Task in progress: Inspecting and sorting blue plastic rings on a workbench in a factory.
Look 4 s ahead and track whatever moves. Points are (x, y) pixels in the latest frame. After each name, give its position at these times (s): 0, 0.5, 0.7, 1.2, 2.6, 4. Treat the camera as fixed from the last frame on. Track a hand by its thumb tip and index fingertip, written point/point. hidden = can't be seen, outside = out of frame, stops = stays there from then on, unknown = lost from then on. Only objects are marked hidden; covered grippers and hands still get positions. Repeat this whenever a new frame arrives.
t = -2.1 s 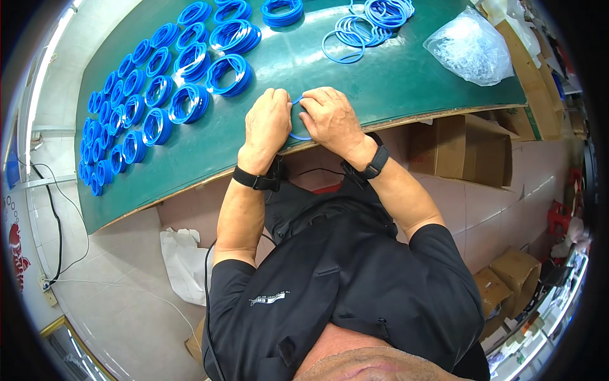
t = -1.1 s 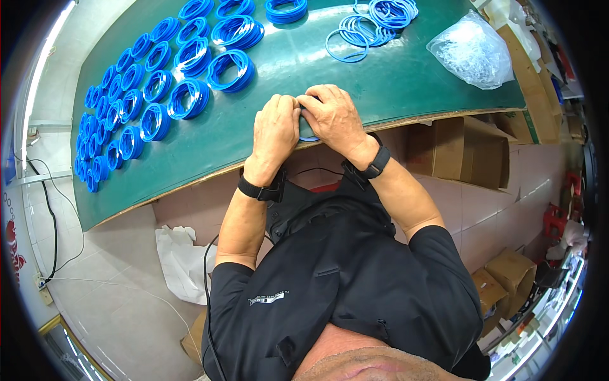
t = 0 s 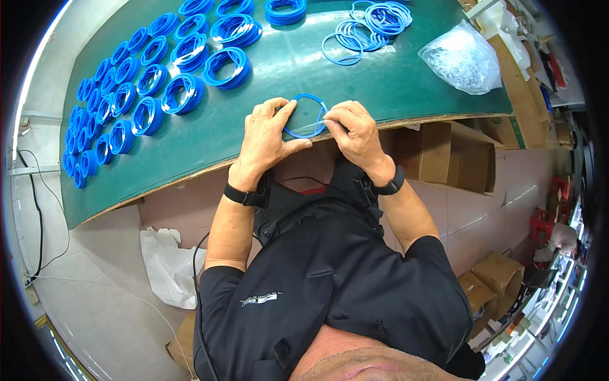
blue plastic ring: (304, 116) (305, 115) (310, 113) (308, 111) (311, 110) (300, 17)
clear plastic film strip: (321, 116) (341, 131) (350, 133) (411, 128) hidden hidden
left hand: (306, 145)/(295, 103) (304, 140)/(294, 102) (302, 137)/(294, 103) (296, 132)/(290, 104) (301, 132)/(296, 108) (303, 128)/(292, 124)
right hand: (327, 122)/(329, 119) (361, 143)/(363, 142) (372, 144)/(375, 144) (430, 119)/(428, 122) (429, 90)/(429, 78) (306, 36)/(309, 30)

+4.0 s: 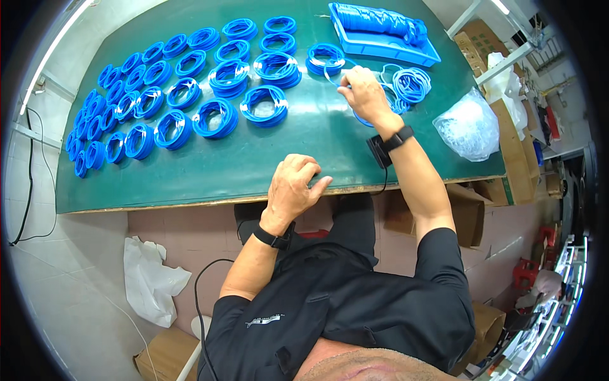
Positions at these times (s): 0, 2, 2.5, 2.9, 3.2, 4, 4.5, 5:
blue plastic ring: (342, 73) (330, 58) (330, 58) (330, 58) (330, 58) hidden hidden hidden
blue plastic ring: (371, 110) (325, 160) (317, 172) (315, 173) (312, 172) stops
left hand: (325, 179)/(316, 173) (319, 175)/(314, 163) (317, 168)/(312, 151) (313, 164)/(307, 151) (303, 165)/(298, 155) (300, 163)/(297, 153) stops
right hand: (339, 91)/(344, 86) (332, 173)/(338, 155) (319, 189)/(326, 165) (315, 196)/(324, 166) (316, 194)/(326, 165) (311, 194)/(322, 162) stops

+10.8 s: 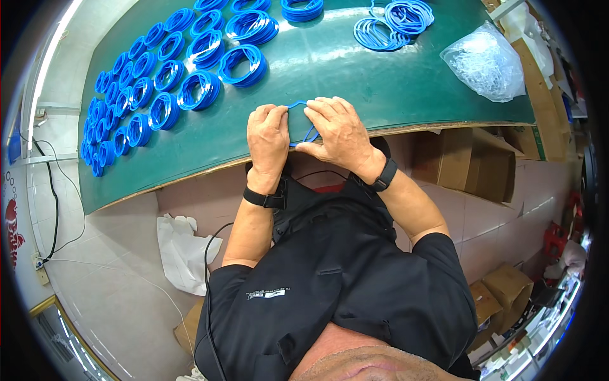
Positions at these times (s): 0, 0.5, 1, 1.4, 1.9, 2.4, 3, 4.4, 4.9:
blue plastic ring: (297, 124) (298, 123) (300, 124) (301, 124) (302, 123) (304, 123) (303, 123) (310, 120) (306, 119)
clear plastic film strip: hidden hidden hidden hidden hidden hidden hidden (349, 126) (359, 140)
left hand: (284, 113)/(285, 109) (287, 115)/(284, 107) (291, 123)/(279, 104) (297, 124)/(280, 102) (315, 143)/(283, 102) (318, 145)/(283, 101) (315, 142)/(286, 103) (310, 142)/(290, 112) (306, 140)/(287, 111)
right hand: (301, 147)/(308, 109) (303, 146)/(310, 109) (303, 120)/(302, 102) (297, 108)/(297, 104) (298, 105)/(301, 106) (302, 106)/(300, 105) (304, 111)/(303, 109) (372, 133)/(375, 137) (394, 144)/(396, 151)

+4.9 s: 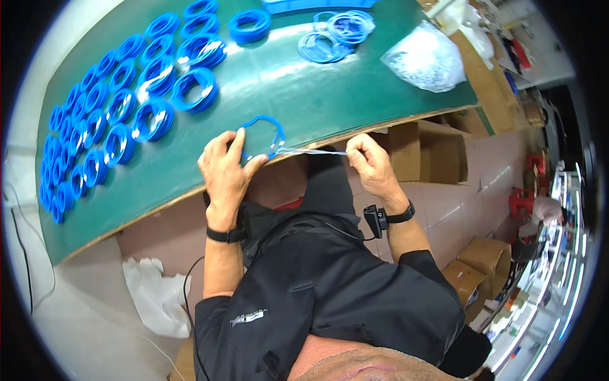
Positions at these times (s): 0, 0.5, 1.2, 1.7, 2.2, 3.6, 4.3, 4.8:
blue plastic ring: (261, 139) (259, 140) (261, 140) (265, 137) (268, 142) (260, 67) (245, 25) (250, 23)
right hand: (348, 149)/(350, 155) (447, 71)/(444, 76) (434, 60)/(433, 55) (384, 80)/(384, 68) (283, 165)/(279, 159) (276, 90)/(266, 82) (266, 38)/(265, 30) (312, 75)/(313, 62)

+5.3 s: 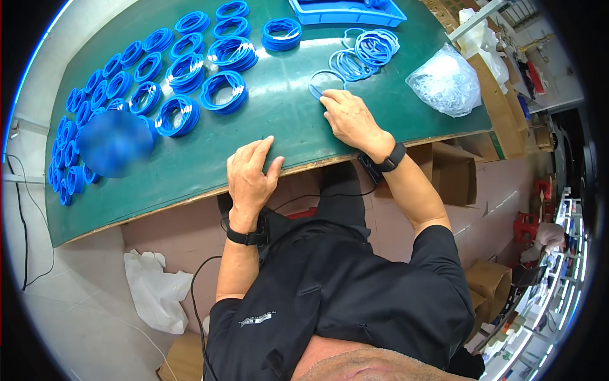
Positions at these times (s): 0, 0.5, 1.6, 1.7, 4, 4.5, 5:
blue plastic ring: (328, 87) (288, 132) (287, 144) stops
left hand: (279, 160)/(271, 139) (280, 159)/(274, 141) (278, 133)/(278, 120) stops
right hand: (327, 116)/(322, 101) (300, 159)/(297, 143) (291, 159)/(292, 132) stops

